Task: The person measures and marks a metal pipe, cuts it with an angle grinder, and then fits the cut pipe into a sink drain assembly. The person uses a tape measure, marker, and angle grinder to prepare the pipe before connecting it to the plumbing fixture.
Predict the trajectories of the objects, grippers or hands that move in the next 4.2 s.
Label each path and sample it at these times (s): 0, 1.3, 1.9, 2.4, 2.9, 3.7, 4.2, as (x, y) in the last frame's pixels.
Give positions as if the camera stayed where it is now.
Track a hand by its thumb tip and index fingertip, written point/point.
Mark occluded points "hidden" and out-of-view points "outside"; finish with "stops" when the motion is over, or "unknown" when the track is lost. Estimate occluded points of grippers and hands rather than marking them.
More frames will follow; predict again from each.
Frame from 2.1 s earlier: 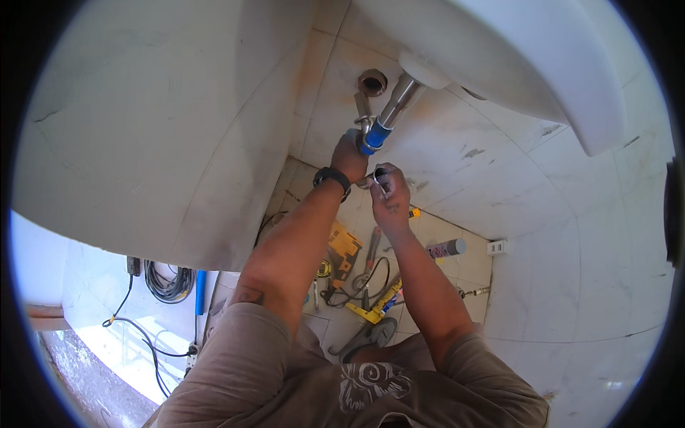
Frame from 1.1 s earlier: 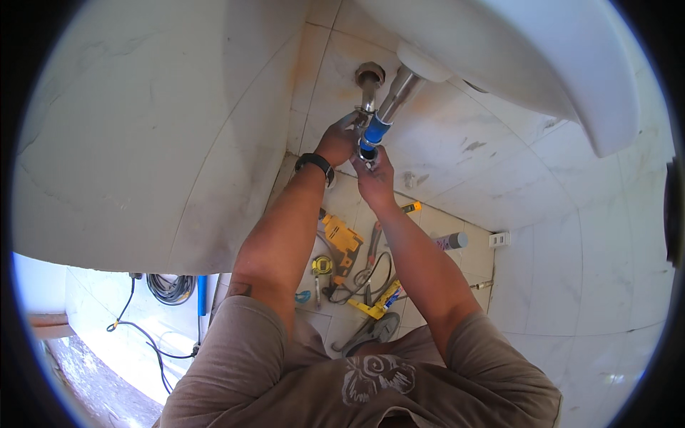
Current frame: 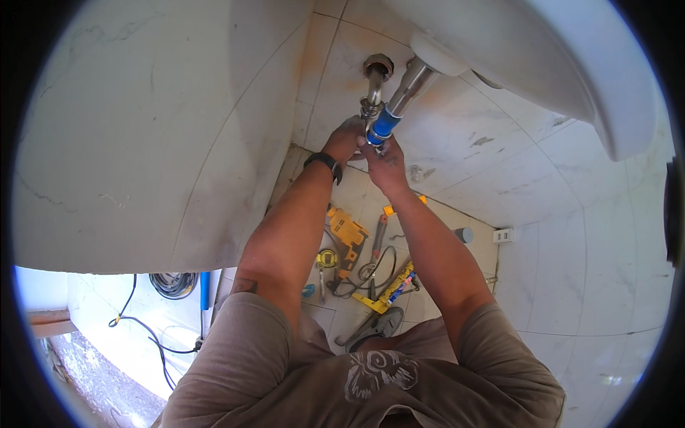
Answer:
chrome P-trap pipe: (369, 116) (392, 235) (420, 252) (408, 247) (404, 276) (397, 265) (402, 270)
left hand: (362, 128)/(365, 123) (382, 246)/(377, 235) (408, 276)/(408, 261) (384, 269)/(381, 260) (363, 264)/(369, 254) (364, 264)/(365, 254) (367, 266)/(364, 252)
right hand: (361, 140)/(368, 129) (421, 243)/(409, 240) (416, 223)/(424, 230) (391, 240)/(400, 235) (418, 255)/(389, 252) (424, 240)/(391, 239) (427, 246)/(453, 215)

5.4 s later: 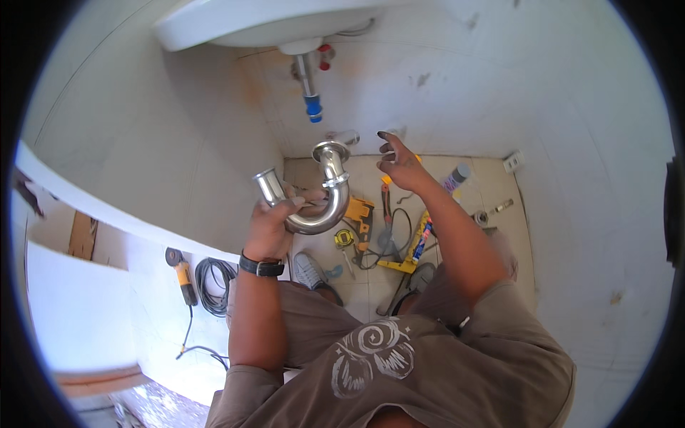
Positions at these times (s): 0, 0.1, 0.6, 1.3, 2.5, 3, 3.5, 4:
chrome P-trap pipe: (337, 193) (338, 186) (330, 187) (312, 190) (391, 198) (386, 196) (380, 176) (367, 136)
left hand: (299, 203)/(295, 191) (296, 204)/(291, 193) (300, 216)/(292, 210) (277, 216)/(271, 206) (377, 211)/(377, 201) (377, 210)/(370, 202) (363, 179)/(353, 171) (353, 150)/(345, 143)
right hand: (379, 164)/(381, 137) (377, 166)/(375, 134) (299, 113)/(314, 96) (306, 72)/(308, 68) (399, 179)/(390, 166) (383, 185)/(395, 156) (380, 166)/(389, 145) (368, 133)/(370, 111)

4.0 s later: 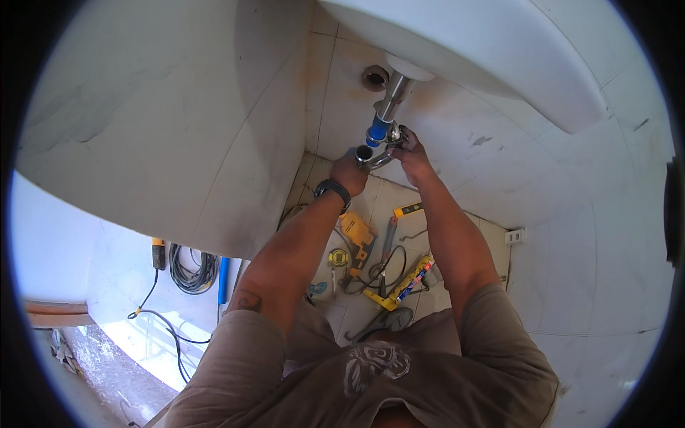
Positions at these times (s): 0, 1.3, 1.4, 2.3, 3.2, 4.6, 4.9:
chrome P-trap pipe: (385, 154) (381, 119) (380, 119) (378, 107) (376, 97) (357, 120) (354, 119)
left hand: (366, 165)/(360, 155) (371, 151)/(362, 143) (372, 150)/(362, 142) (371, 140)/(361, 133) (378, 147)/(364, 139) (373, 139)/(364, 132) (374, 141)/(365, 134)
right hand: (388, 151)/(397, 128) (385, 132)/(391, 109) (384, 131)/(392, 108) (383, 118)/(391, 100) (381, 114)/(391, 98) (358, 108)/(367, 99) (355, 104)/(363, 98)

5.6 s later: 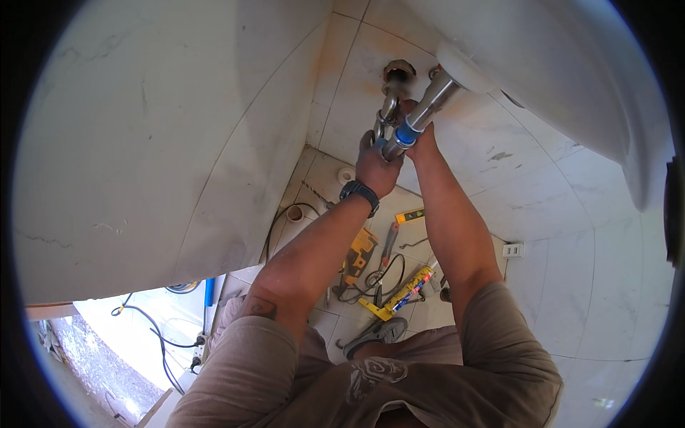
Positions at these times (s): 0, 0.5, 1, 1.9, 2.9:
left hand: (400, 156)/(390, 145) (400, 157)/(391, 145) (400, 157)/(388, 146) (402, 164)/(390, 143) (379, 138)/(383, 132)
right hand: (403, 93)/(400, 101) (404, 81)/(397, 79) (407, 82)/(396, 79) (399, 88)/(404, 84) (390, 142)/(410, 121)

